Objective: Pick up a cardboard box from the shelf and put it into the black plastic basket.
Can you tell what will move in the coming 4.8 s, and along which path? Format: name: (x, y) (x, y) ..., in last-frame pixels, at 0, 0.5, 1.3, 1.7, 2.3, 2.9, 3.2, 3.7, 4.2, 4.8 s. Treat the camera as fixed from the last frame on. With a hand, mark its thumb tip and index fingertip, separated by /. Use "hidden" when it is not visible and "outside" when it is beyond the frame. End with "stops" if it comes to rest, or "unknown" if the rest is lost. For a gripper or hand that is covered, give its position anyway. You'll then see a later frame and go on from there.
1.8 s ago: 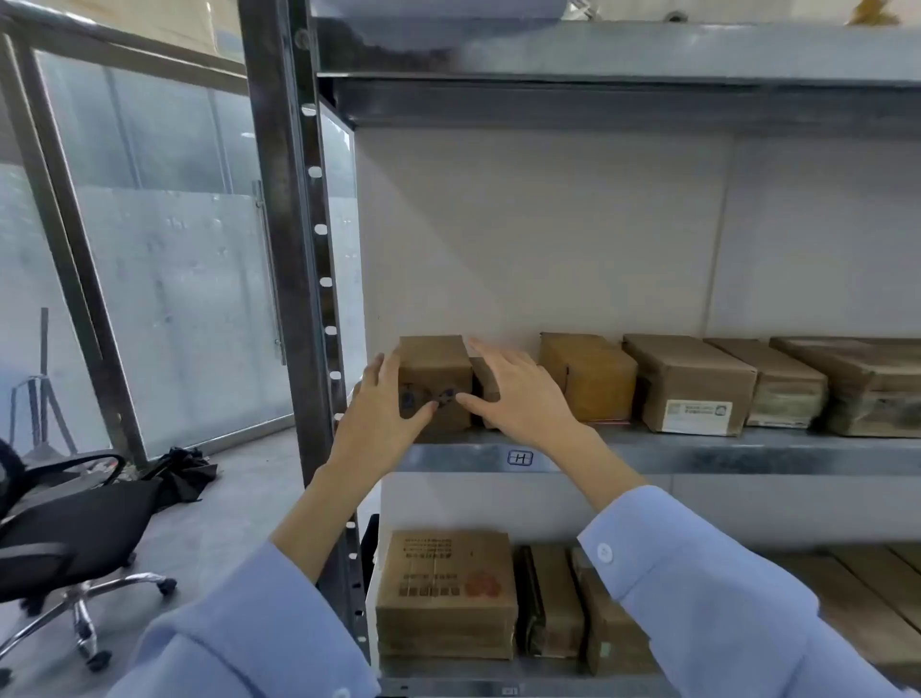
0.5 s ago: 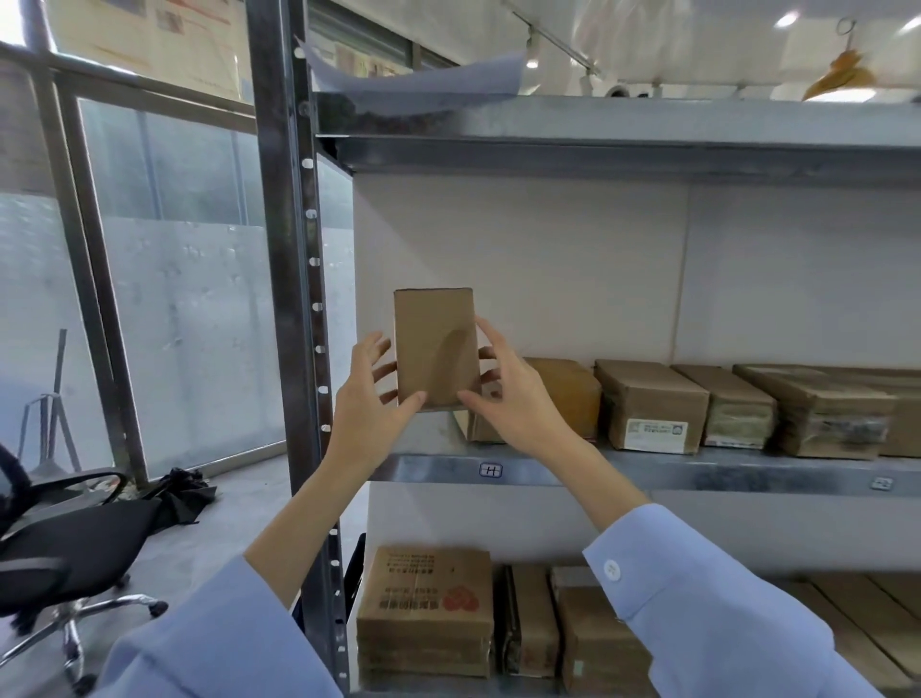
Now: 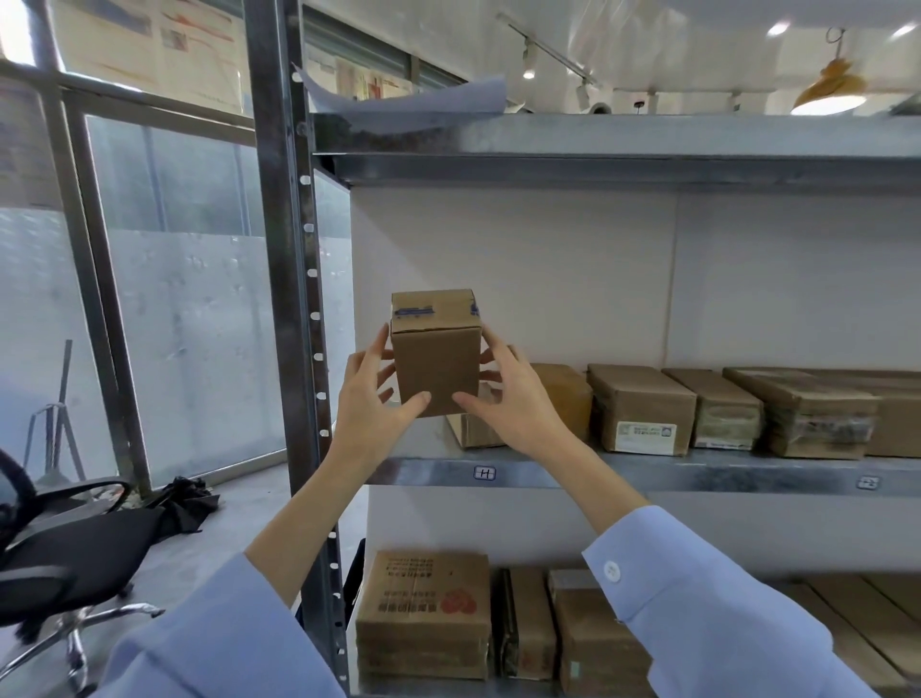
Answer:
cardboard box with blue note: (436, 353) (434, 352) (456, 361) (465, 365) (457, 369) (439, 366) (435, 368) (477, 373) (480, 380) (458, 370)
left hand: (434, 387)/(390, 327) (427, 386)/(394, 337) (431, 405)/(410, 349) (429, 400)/(418, 353) (440, 409)/(399, 327) (421, 406)/(379, 340) (415, 410)/(379, 352) (430, 428)/(411, 360) (451, 448)/(425, 363) (447, 438)/(411, 363)
right hand: (451, 391)/(477, 317) (446, 394)/(479, 346) (459, 404)/(486, 334) (480, 409)/(500, 340) (499, 413)/(513, 356) (501, 409)/(512, 348) (487, 424)/(500, 349) (504, 407)/(530, 340) (504, 424)/(528, 345) (493, 408)/(526, 335)

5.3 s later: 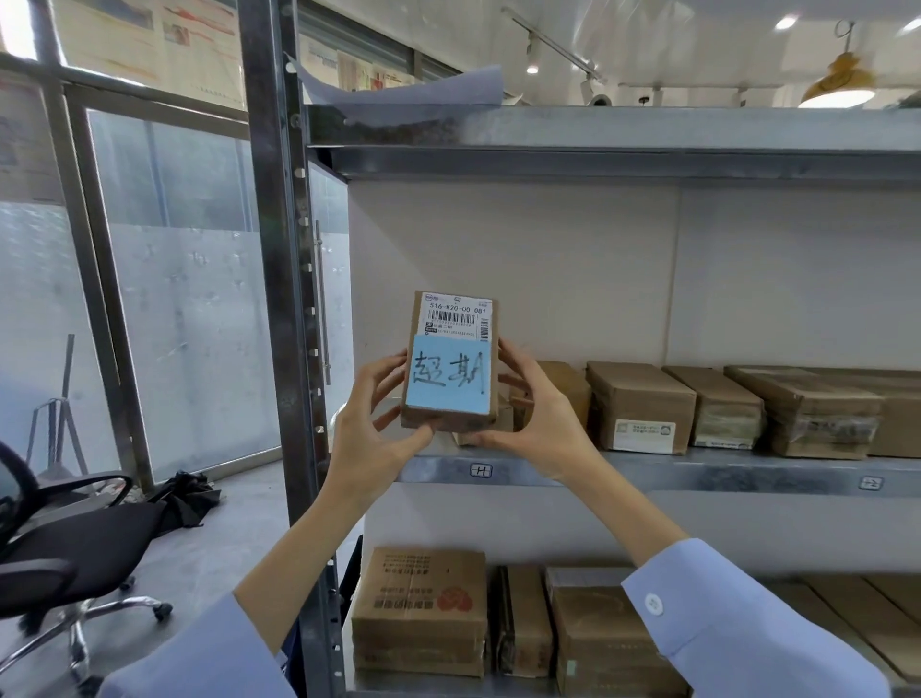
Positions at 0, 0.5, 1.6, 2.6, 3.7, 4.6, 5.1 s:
cardboard box with blue note: (450, 360) (533, 377) hidden hidden hidden hidden hidden
left hand: (440, 424)/(408, 360) (517, 449)/(489, 365) unknown
right hand: (463, 437)/(495, 338) (534, 447)/(581, 365) unknown

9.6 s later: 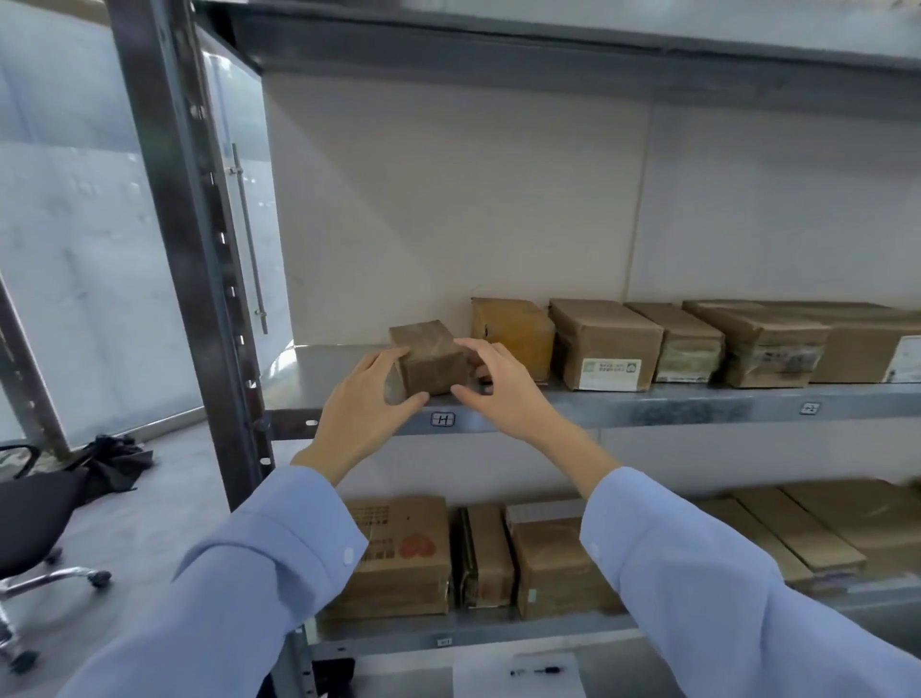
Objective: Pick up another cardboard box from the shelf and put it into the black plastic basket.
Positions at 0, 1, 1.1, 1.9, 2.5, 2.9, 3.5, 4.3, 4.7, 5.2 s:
small cardboard box with white numbered label: (430, 358) (420, 333) (417, 329) (416, 328) (417, 328) (420, 323) (418, 330) (406, 350) (421, 340) (421, 340)
left hand: (426, 391)/(406, 349) (413, 367)/(394, 324) (410, 360)/(391, 321) (409, 377)/(372, 311) (406, 362)/(377, 314) (410, 358)/(377, 313) (406, 363)/(384, 321) (395, 364)/(373, 322) (447, 353)/(419, 297) (503, 346)/(477, 296)
right hand: (453, 386)/(455, 341) (435, 366)/(437, 327) (432, 357)/(435, 326) (426, 380)/(445, 299) (422, 361)/(447, 299) (421, 362)/(443, 305) (426, 351)/(434, 316) (427, 360)/(427, 330) (489, 349)/(505, 287) (520, 352)/(533, 299)

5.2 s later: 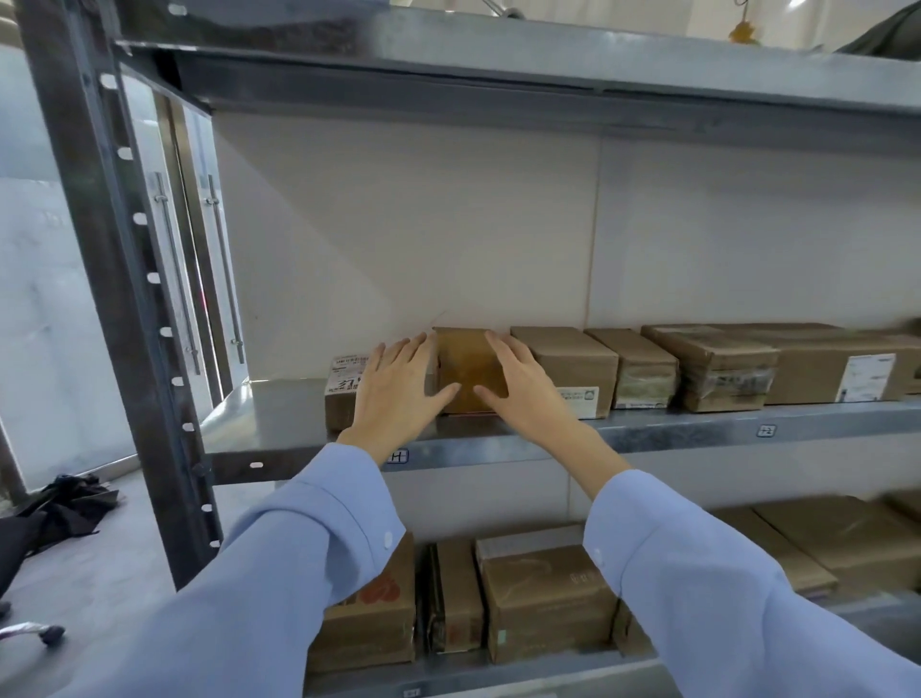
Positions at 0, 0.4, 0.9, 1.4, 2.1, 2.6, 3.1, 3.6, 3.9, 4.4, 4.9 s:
yellow-taped box with pink note: (468, 370) (462, 370) (452, 371) (455, 353) (452, 335) (445, 339) (443, 328) (434, 327) (437, 337) (444, 360) (428, 366)
left hand: (458, 378)/(432, 328) (458, 383)/(434, 341) (447, 385)/(421, 344) (447, 364)/(423, 322) (444, 363)/(408, 307) (442, 363)/(402, 307) (436, 365)/(397, 315) (427, 369)/(393, 318) (423, 375)/(396, 311) (418, 378)/(383, 304) (405, 377)/(369, 319)
right hand: (476, 384)/(488, 330) (474, 384)/(479, 344) (468, 386)/(475, 341) (469, 367)/(479, 325) (471, 364)/(493, 301) (456, 375)/(485, 300) (447, 374)/(492, 306) (441, 374)/(480, 309) (445, 372)/(478, 299) (466, 399)/(484, 319) (476, 392)/(494, 330)

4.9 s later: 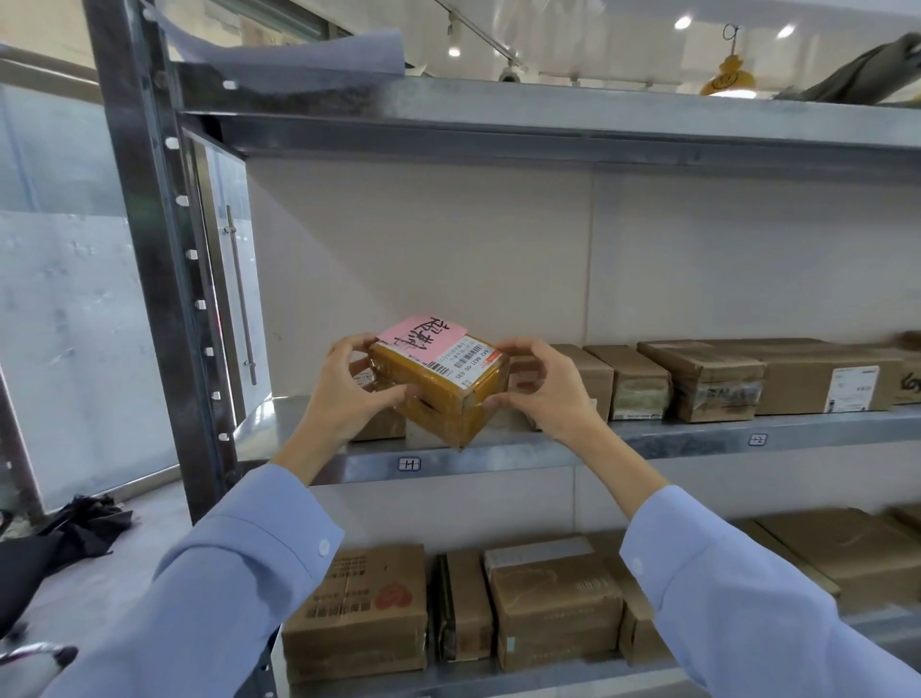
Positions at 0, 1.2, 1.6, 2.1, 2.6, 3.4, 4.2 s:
yellow-taped box with pink note: (439, 379) (456, 365) (449, 371) (445, 376) (523, 392) outside hidden
left hand: (418, 390)/(385, 338) (406, 405)/(390, 353) (427, 434)/(405, 358) (428, 433)/(399, 373) (516, 459)/(482, 385) outside unknown
right hand: (482, 404)/(497, 347) (480, 392)/(508, 328) (476, 400)/(500, 329) (486, 402)/(515, 331) (551, 457)/(575, 371) outside unknown

